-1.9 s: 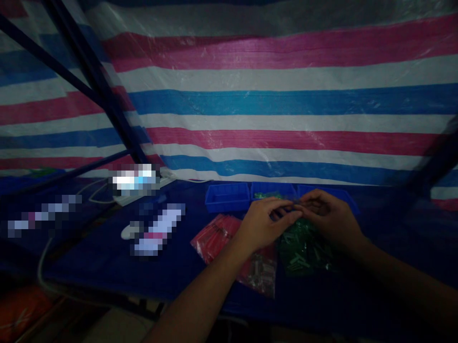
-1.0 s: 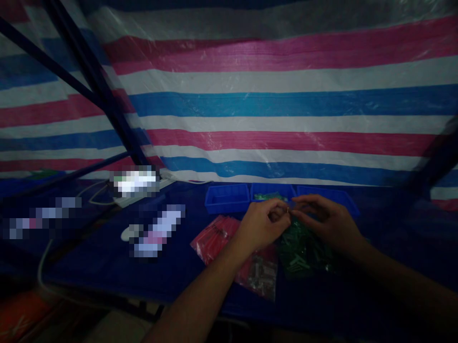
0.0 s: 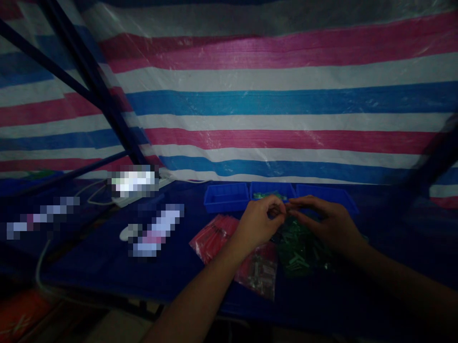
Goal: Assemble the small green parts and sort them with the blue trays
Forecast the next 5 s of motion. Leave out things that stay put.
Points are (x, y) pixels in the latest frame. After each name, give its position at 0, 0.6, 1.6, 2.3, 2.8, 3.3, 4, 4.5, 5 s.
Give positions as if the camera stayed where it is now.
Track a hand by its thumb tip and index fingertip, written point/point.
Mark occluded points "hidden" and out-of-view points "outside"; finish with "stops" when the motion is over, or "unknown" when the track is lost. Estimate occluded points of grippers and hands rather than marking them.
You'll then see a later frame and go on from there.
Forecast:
left hand: (284, 217)/(287, 216) (288, 216)/(284, 211) (296, 212)/(294, 201) (289, 222)/(286, 211) (291, 224)/(285, 211) (289, 224)/(287, 211) (293, 221)/(295, 204) (289, 207)/(286, 200) (292, 211)/(291, 200)
right hand: (294, 215)/(291, 204) (314, 197)/(309, 194) (294, 217)/(292, 206) (294, 216)/(291, 206) (295, 216)/(291, 205) (293, 217)/(291, 209) (295, 214)/(293, 206) stops

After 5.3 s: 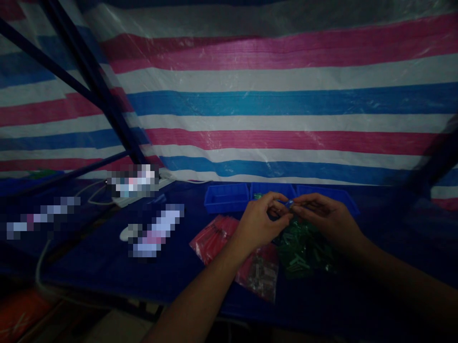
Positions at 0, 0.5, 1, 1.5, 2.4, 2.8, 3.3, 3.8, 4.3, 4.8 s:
small clear bag of parts: (290, 206) (294, 196) (285, 204) hidden hidden hidden hidden hidden hidden hidden
small clear bag of parts: hidden hidden hidden hidden hidden hidden (279, 206) (285, 207) (286, 209) (289, 207)
left hand: (292, 217)/(290, 203) (291, 210)/(289, 190) (284, 208)/(287, 206) (293, 232)/(290, 220) (281, 226)/(289, 223) (281, 225)/(288, 222) (280, 204)/(283, 202) (286, 209)/(285, 197) (287, 212)/(285, 202) (286, 209)/(286, 195)
right hand: (295, 211)/(294, 204) (302, 202)/(306, 199) (296, 213)/(290, 208) (300, 207)/(295, 184) (281, 205)/(282, 208) (293, 182)/(290, 189) (300, 201)/(293, 189) (291, 212)/(294, 204) (292, 212)/(292, 204) (293, 211)/(296, 199)

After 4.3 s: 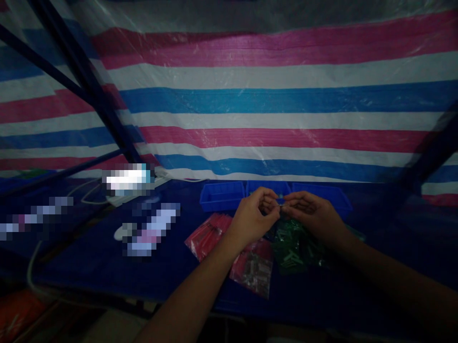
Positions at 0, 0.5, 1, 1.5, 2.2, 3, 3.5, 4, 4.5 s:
small clear bag of parts: (280, 207) (283, 204) (284, 206) (283, 206) (282, 203) (278, 203) (278, 201) (306, 171) hidden
left hand: (281, 209)/(279, 200) (280, 206)/(280, 193) (292, 211)/(291, 206) (287, 211)/(288, 211) (275, 204)/(281, 200) (279, 206)/(287, 200) (279, 207)/(276, 183) (290, 233)/(287, 217) (284, 224)/(288, 225)
right hand: (285, 210)/(286, 202) (287, 208)/(290, 197) (288, 215)/(285, 208) (290, 209)/(288, 201) (291, 210)/(290, 202) (291, 212)/(283, 212) (292, 210)/(281, 203) (301, 196)/(307, 169) (296, 199)/(295, 191)

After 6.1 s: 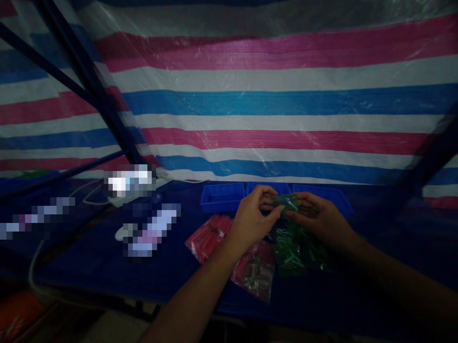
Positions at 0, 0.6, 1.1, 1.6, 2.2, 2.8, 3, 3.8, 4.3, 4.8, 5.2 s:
small bag of green parts: (286, 204) (291, 201) (284, 199) (279, 200) (285, 199) (278, 198) (282, 199) (280, 198) (289, 196) (273, 195) (273, 195)
left hand: (283, 208)/(278, 198) (282, 212)/(280, 193) (291, 212)/(287, 197) (281, 207)/(282, 194) (292, 214)/(288, 194) (279, 208)/(282, 197) (276, 209)/(286, 207) (280, 206)/(284, 201) (284, 218)/(282, 216) (276, 225)/(279, 221) (271, 215)/(283, 212)
right hand: (287, 215)/(286, 202) (291, 209)/(293, 203) (287, 216)/(287, 199) (290, 209)/(295, 197) (292, 208)/(294, 201) (291, 211)/(291, 199) (292, 208)/(292, 195) (298, 203)/(293, 204) (302, 198)/(294, 199) (283, 215)/(274, 199) (286, 216)/(279, 208)

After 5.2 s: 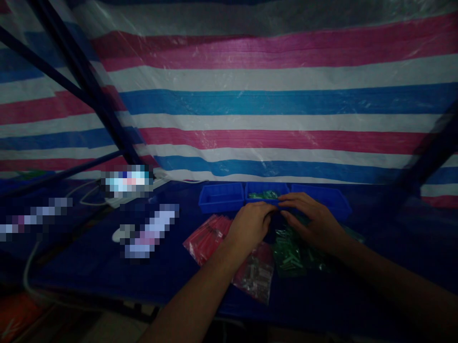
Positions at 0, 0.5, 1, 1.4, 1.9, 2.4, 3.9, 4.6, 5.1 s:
left hand: (270, 216)/(282, 212) (287, 209)/(290, 200) (281, 209)/(283, 191) (286, 211)/(287, 197) (286, 212)/(291, 204) (296, 215)/(297, 211) (280, 207)/(289, 204) (286, 213)/(284, 199) (311, 249)/(302, 220)
right hand: (286, 216)/(278, 208) (284, 216)/(284, 203) (290, 209)/(288, 205) (289, 212)/(290, 209) (290, 211)/(290, 210) (295, 205)/(299, 203) (288, 219)/(291, 197) (293, 212)/(289, 206) (302, 201)/(300, 201)

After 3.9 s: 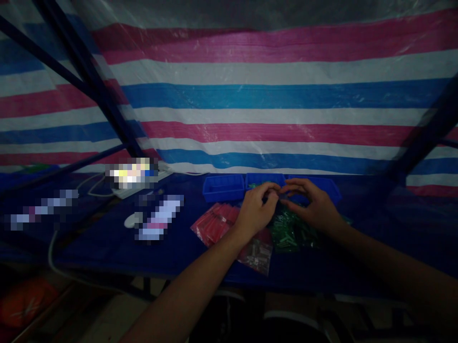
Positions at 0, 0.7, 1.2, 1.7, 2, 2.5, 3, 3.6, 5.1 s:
small bag of green parts: hidden hidden hidden (277, 213) (273, 197) (282, 195) (281, 193) (278, 195) (282, 190)
left hand: (276, 193)/(284, 191) (281, 198)/(279, 186) (301, 228)/(295, 205) (280, 209)/(288, 202) (274, 194)/(281, 181) (282, 195)/(283, 180) (280, 198)/(281, 184) (287, 202)/(288, 186) (280, 194)/(278, 183)
right hand: (283, 203)/(286, 184) (287, 197)/(284, 193) (295, 189)/(294, 189) (294, 189)/(294, 190) (290, 193)/(287, 191) (285, 200)/(286, 190) (284, 200)/(286, 190) (288, 193)/(286, 190) (288, 194)/(291, 186)

